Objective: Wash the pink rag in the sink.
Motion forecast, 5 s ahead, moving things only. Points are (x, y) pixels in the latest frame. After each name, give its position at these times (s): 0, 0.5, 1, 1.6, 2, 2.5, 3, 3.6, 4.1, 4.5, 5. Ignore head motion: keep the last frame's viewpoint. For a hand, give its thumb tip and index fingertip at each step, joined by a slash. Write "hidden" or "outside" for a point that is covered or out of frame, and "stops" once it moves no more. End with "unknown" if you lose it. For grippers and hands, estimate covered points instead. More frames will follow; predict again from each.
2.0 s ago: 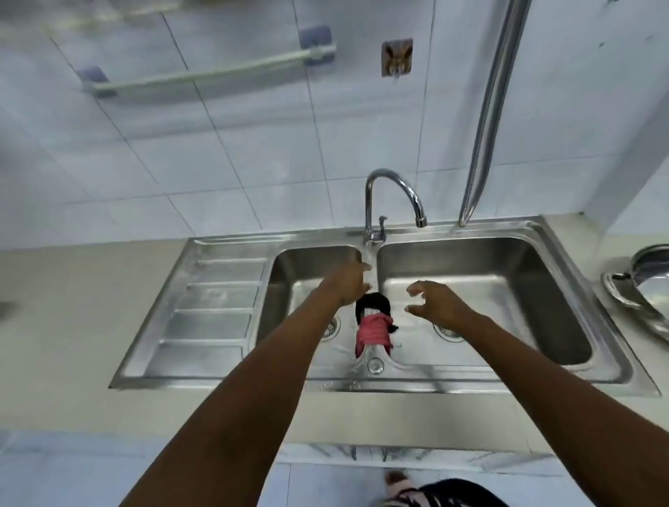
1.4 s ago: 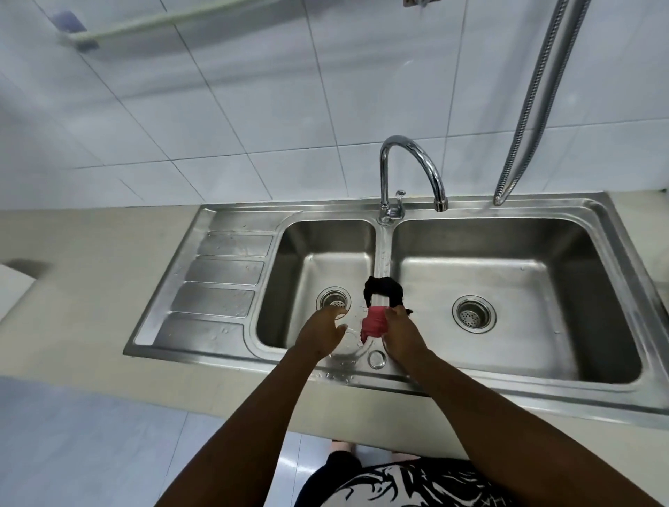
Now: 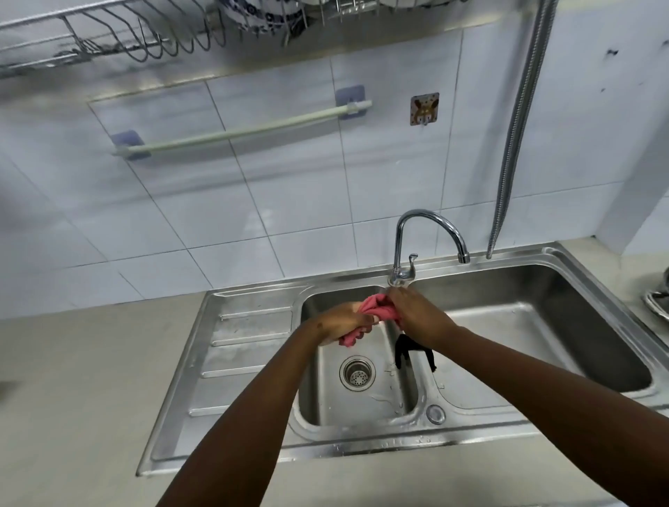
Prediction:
pink rag: (373, 312) (367, 303) (353, 292) (354, 289) (351, 280) (358, 281) (369, 290) (373, 297) (371, 305) (348, 308) (357, 289)
left hand: (375, 322)/(376, 320) (348, 309)/(349, 308) (352, 301)/(348, 306) (346, 293)/(344, 296) (345, 284)/(344, 291) (345, 285)/(341, 283) (359, 289)/(357, 287) (359, 297)/(353, 292) (348, 275)/(341, 277) (340, 274)/(334, 281) (287, 281)/(295, 288)
right hand: (394, 315)/(386, 304) (378, 312)/(385, 311) (381, 299)/(370, 288) (370, 297)/(367, 287) (368, 285)/(372, 276) (356, 295)/(362, 297) (374, 267)/(371, 279) (376, 261)/(381, 275) (388, 242)/(392, 259) (399, 300)/(402, 285) (401, 239)/(407, 252)

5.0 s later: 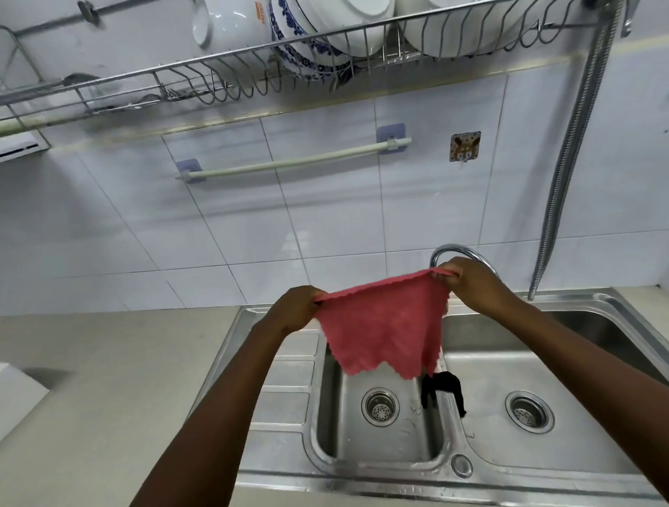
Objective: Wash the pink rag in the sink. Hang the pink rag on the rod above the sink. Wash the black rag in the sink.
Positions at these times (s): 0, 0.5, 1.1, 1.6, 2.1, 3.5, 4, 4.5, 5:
pink rag: (385, 322) (391, 329) (309, 217) (320, 184) (312, 190) (250, 190) stops
left hand: (317, 307)/(324, 314) (325, 313)/(330, 313) (232, 181)/(236, 173) (255, 171)/(267, 159) (244, 168)/(258, 165) (279, 215)/(281, 197) (400, 329)/(399, 313) (410, 379)/(410, 362) (402, 378)/(403, 364)
right hand: (433, 276)/(439, 290) (442, 286)/(434, 286) (355, 158)/(349, 152) (349, 145)/(351, 148) (329, 149)/(340, 151) (330, 192)/(327, 178) (439, 316)/(437, 305) (464, 390)/(456, 394) (454, 372)/(451, 366)

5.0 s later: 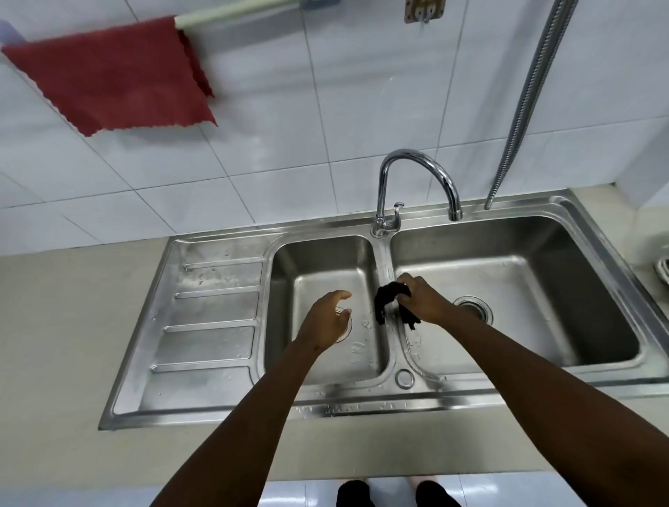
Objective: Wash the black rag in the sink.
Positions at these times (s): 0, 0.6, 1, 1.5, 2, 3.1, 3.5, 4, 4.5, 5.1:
black rag: (394, 297) (345, 307) (358, 307) (351, 271) (320, 253) (325, 257) (331, 253) (330, 264) (318, 273) (318, 303)
left hand: (347, 308)/(348, 291) (387, 323)/(384, 265) (367, 288)/(373, 282) (357, 255)/(357, 250) (336, 228)/(327, 249) (331, 243)/(326, 251) (325, 236)/(320, 233) (315, 237)/(321, 222) (312, 231)/(313, 250) (254, 227)/(265, 227)
right hand: (402, 295)/(399, 288) (391, 265)/(368, 247) (397, 307)/(387, 252) (387, 252)/(393, 248) (374, 236)/(356, 218) (369, 242)/(362, 229) (356, 247)/(362, 249) (357, 218)/(368, 235) (363, 191)/(357, 207) (385, 228)/(387, 225)

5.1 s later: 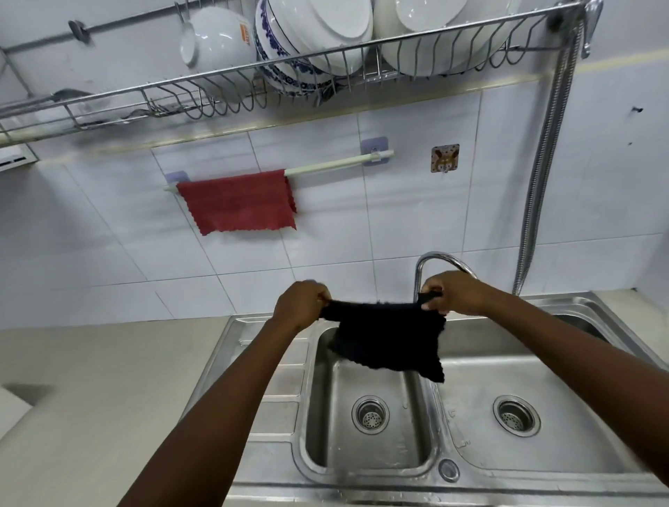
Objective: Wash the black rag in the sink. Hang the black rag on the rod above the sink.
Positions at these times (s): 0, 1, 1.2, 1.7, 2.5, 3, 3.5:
black rag: (388, 337) (353, 289) (333, 234) (316, 172) (321, 192) stops
left hand: (322, 301)/(329, 303) (273, 269)/(278, 271) (257, 201)/(263, 200) (258, 143)/(261, 131) (278, 162)/(272, 177) (257, 183)/(267, 171) (265, 188)/(264, 170)
right hand: (424, 307)/(426, 304) (412, 238)/(402, 242) (388, 188)/(385, 174) (349, 136)/(351, 130) (347, 151)/(357, 154) (348, 157)/(357, 157) (347, 157)/(368, 158)

